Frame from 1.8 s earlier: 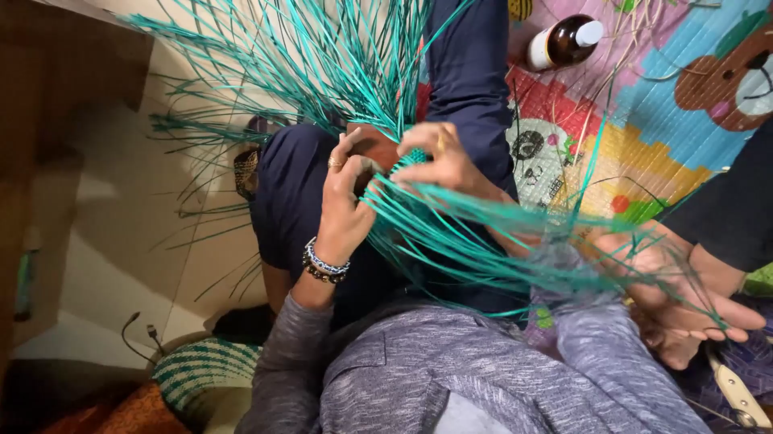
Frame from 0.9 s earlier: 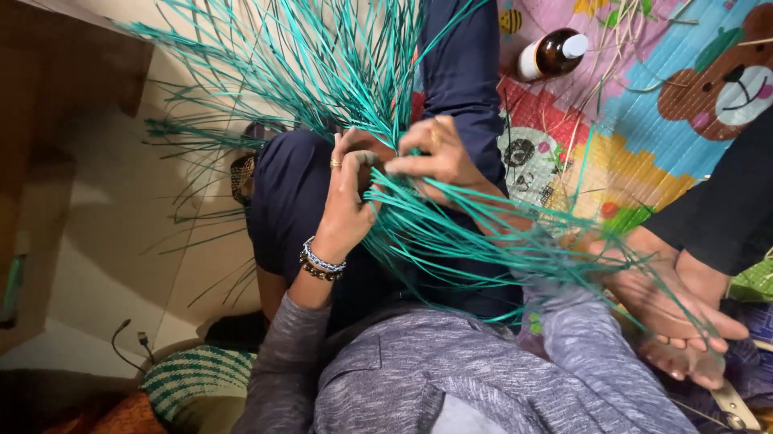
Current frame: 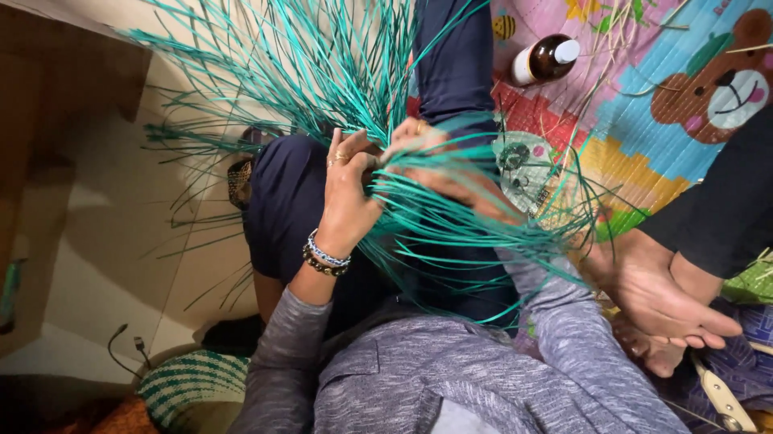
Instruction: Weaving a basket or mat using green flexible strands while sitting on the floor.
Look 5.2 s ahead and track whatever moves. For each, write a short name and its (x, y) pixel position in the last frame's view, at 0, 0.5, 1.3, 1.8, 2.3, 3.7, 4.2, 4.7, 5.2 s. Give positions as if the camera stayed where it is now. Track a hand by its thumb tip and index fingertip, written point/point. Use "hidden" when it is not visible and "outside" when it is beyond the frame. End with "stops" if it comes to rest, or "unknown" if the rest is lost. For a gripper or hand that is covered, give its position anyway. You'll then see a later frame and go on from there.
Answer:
teal half-woven basket with long loose strands: (386, 178) (389, 177) (388, 179) (388, 177) (387, 177) (390, 179) (384, 183) (374, 192) (392, 189)
left hand: (393, 178)/(380, 169) (388, 194)/(381, 157) (383, 185)/(387, 159) (378, 179)/(386, 158) (387, 179)/(385, 162) (384, 159)/(380, 151) (384, 180)/(381, 149) (318, 86)/(322, 64) (331, 108)/(337, 65)
right hand: (389, 170)/(386, 162) (386, 161)/(385, 158) (412, 193)/(388, 163) (394, 181)/(390, 157) (403, 176)/(395, 166) (442, 188)/(431, 184) (385, 207)/(400, 164) (454, 271)/(445, 266) (552, 227)/(552, 232)

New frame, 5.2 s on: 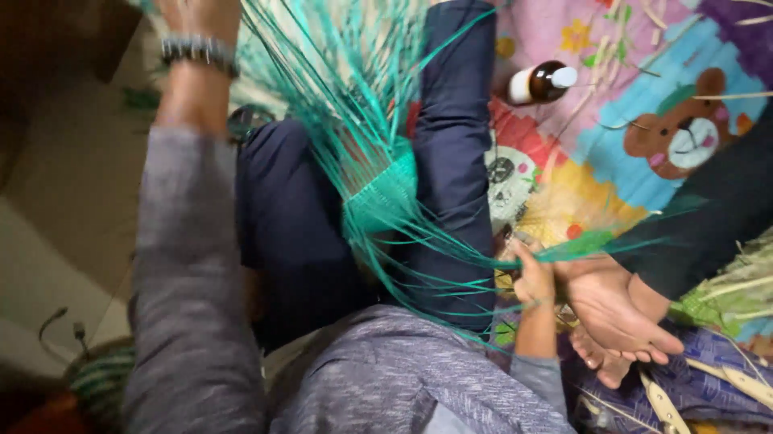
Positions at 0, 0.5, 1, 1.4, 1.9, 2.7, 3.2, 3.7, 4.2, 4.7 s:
left hand: (341, 86)/(356, 45) (417, 263)/(426, 171) (422, 260)/(434, 199) (421, 261)/(436, 200) (363, 145)/(360, 157) (332, 202)/(334, 198) (333, 200)/(340, 196) stops
right hand: (515, 236)/(513, 241) (573, 211)/(568, 200) (407, 139)/(400, 131) (396, 155)/(407, 149) (330, 177)/(340, 179) (395, 122)/(400, 125) (391, 147)/(398, 139) (395, 133)/(399, 128) (397, 147)/(401, 140) (386, 136)/(393, 131)

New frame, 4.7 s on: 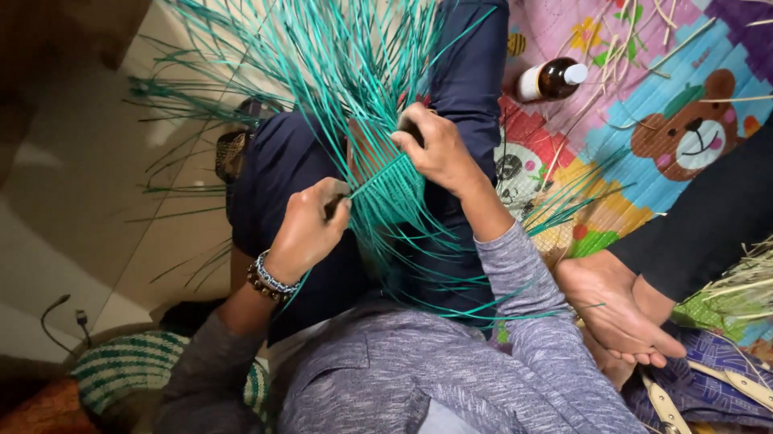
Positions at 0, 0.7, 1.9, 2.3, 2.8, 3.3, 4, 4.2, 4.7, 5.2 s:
left hand: (343, 202)/(350, 193) (345, 203)/(354, 193) (351, 202)/(356, 192) (353, 202)/(356, 192) (348, 202)/(354, 193) (349, 204)/(354, 193) (348, 199)/(351, 193) (356, 201)/(359, 195) (325, 186)/(319, 179) (112, 133)/(100, 132)
right hand: (393, 135)/(401, 130) (392, 173)/(384, 172) (364, 201)/(365, 199) (360, 181)/(351, 190) (375, 220)/(360, 212) (374, 180)/(367, 174) (369, 200)/(356, 204) (371, 218)/(356, 212) (351, 203)/(357, 193) (347, 196)/(350, 183)

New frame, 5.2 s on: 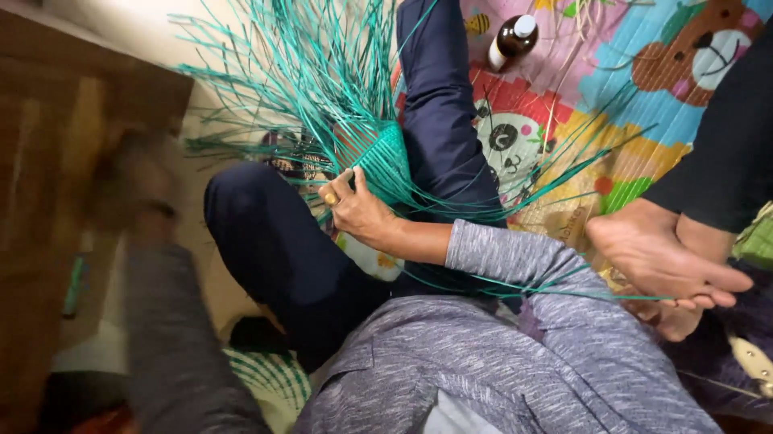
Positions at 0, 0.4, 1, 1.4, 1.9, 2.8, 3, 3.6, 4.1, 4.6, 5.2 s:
left hand: (179, 182)/(173, 183) (283, 278)/(286, 275) (338, 177)/(330, 170) (340, 183)/(333, 170) (340, 188)/(337, 178) (349, 189)/(339, 179) (362, 179)/(345, 172) (351, 164)/(331, 161) (350, 162)/(318, 145) (357, 166)/(334, 138) (363, 162)/(342, 137)
right hand: (340, 194)/(341, 182) (331, 200)/(341, 176) (399, 216)/(384, 129) (354, 180)/(324, 144) (359, 179)/(342, 179) (373, 163)/(346, 164) (358, 156)/(341, 158) (373, 156)/(365, 145) (377, 148)/(368, 138) (372, 150)/(366, 137) (374, 155)/(381, 132)

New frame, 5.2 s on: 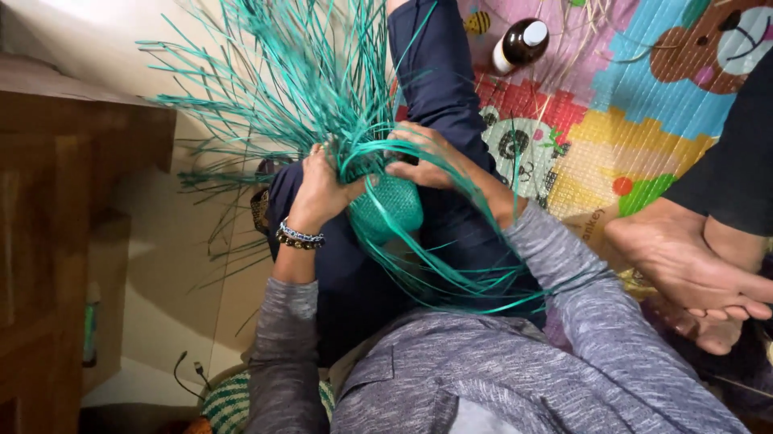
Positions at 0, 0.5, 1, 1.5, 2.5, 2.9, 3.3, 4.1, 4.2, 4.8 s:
teal half-woven basket with long loose strands: (379, 183) (376, 189) (377, 193) (367, 190) stops
left hand: (377, 182)/(353, 159) (402, 188)/(395, 148) (346, 264)/(351, 253) (349, 210)/(345, 205) (354, 207)/(350, 197) (352, 201)/(352, 192) (351, 202)/(352, 195) (355, 198)/(355, 190) (355, 205)/(356, 186) (364, 196)/(355, 178)
right hand: (387, 174)/(391, 149) (381, 170)/(371, 152) (364, 209)/(349, 212) (347, 209)/(340, 198) (349, 201)/(344, 191) (362, 209)/(356, 201) (372, 212)/(364, 208) (373, 209)/(363, 204) (374, 202)/(362, 200) (366, 196)/(363, 189)

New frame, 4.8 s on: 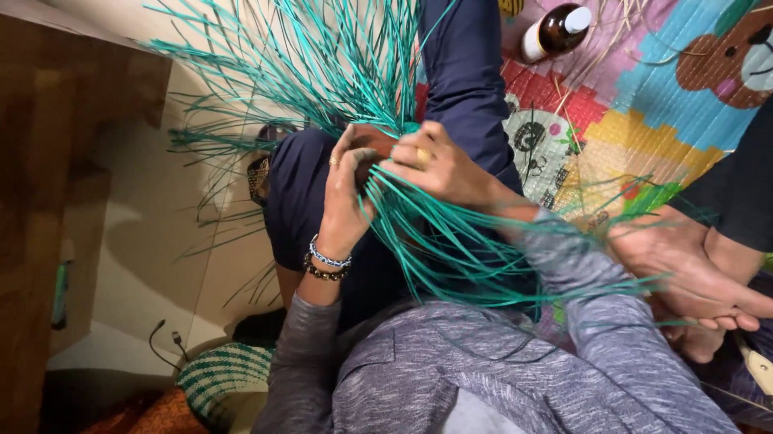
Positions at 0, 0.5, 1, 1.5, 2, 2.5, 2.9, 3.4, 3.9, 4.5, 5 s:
left hand: (383, 175)/(375, 156) (385, 174)/(379, 151) (381, 169)/(381, 159) (386, 161)/(378, 150) (390, 164)/(379, 147) (392, 162)/(386, 148) (389, 167)/(382, 148) (386, 168)/(383, 143) (381, 164)/(381, 148) (378, 162)/(380, 138) (372, 136)/(377, 124)
right hand: (390, 175)/(386, 168) (393, 173)/(392, 169) (401, 172)/(399, 170) (400, 175)/(397, 165) (400, 169)/(381, 145) (404, 190)/(403, 170) (393, 143)/(390, 141) (386, 142)/(388, 133) (400, 157)/(397, 146) (401, 244)/(395, 157) (414, 235)/(408, 224)

